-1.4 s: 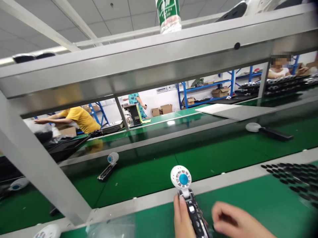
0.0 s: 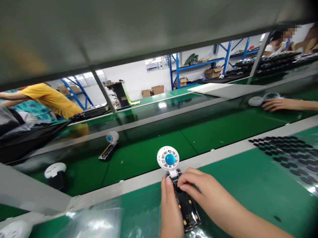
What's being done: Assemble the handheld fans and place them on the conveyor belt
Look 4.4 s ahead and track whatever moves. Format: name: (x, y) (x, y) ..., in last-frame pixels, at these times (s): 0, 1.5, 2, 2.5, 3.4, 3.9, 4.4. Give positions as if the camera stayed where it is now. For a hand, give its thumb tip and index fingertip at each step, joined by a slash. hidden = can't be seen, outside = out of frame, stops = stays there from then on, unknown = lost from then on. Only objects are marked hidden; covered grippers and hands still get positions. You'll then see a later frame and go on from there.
handheld fan with white head and black handle: (178, 188) (168, 158) (274, 104) stops
handheld fan with white head and black handle: (109, 146) (109, 146) (137, 137) (184, 158) (192, 173) (193, 174) (194, 175)
left hand: (169, 175)/(173, 173) (166, 152)/(165, 151) (134, 140)/(133, 141) (183, 164)/(180, 163) (203, 184)/(183, 179) (205, 188)/(185, 179) (208, 190)/(186, 178)

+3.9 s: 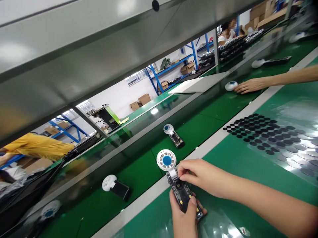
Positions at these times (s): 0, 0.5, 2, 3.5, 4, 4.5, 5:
handheld fan with white head and black handle: (178, 184) (178, 184) (174, 185) (136, 170) (171, 142) stops
handheld fan with white head and black handle: (116, 187) (116, 187) (116, 187) (116, 187) (159, 154) hidden (172, 209)
left hand: (193, 193)/(178, 188) (195, 194)/(179, 187) (190, 191)/(177, 187) (139, 166)/(140, 168) (175, 143)/(172, 143) (161, 176)/(150, 163) (182, 207)/(169, 187)
right hand: (184, 177)/(185, 181) (182, 177)/(179, 185) (183, 180)/(172, 174) unknown

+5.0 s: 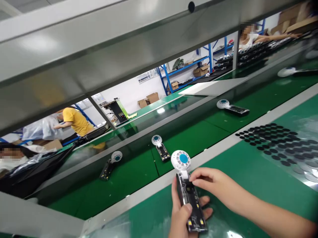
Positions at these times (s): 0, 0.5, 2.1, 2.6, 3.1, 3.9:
handheld fan with white head and black handle: (188, 190) (188, 191) (192, 195) outside outside hidden
handheld fan with white head and black handle: (111, 165) (111, 165) (111, 165) (111, 165) (111, 165) (155, 141)
black round sticker: (190, 182) (188, 190) (196, 173) (195, 176) (194, 180) (193, 186)
left hand: (189, 199)/(176, 182) (194, 204)/(191, 189) (197, 204)/(191, 188) outside outside (155, 148)/(155, 150)
right hand: (196, 183)/(193, 185) (193, 189)/(190, 195) (199, 165)/(197, 172) (200, 170)/(196, 173) unknown

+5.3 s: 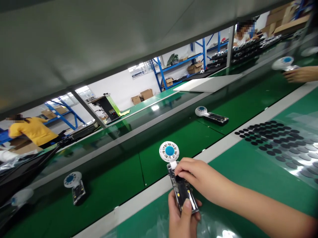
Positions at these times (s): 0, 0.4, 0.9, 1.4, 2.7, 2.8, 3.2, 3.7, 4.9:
handheld fan with white head and black handle: (178, 180) (178, 179) (178, 179) (180, 179) (185, 136) (186, 136) (204, 130) stops
handheld fan with white head and black handle: (76, 188) (76, 188) (76, 188) (76, 188) (113, 167) (115, 166) outside (177, 229) (180, 216)
left hand: (187, 196)/(181, 188) (187, 196)/(181, 189) (187, 196)/(182, 190) (189, 196)/(180, 190) (121, 161)/(121, 162) (122, 161)/(122, 161) (165, 191)/(173, 194) (172, 197)/(179, 191) (176, 199)/(177, 191)
right hand: (182, 171)/(176, 178) (184, 173)/(177, 181) (185, 174)/(179, 182) (184, 176)/(180, 182) (182, 133)/(182, 129) (182, 132)/(182, 127) outside outside (190, 195)/(184, 207)

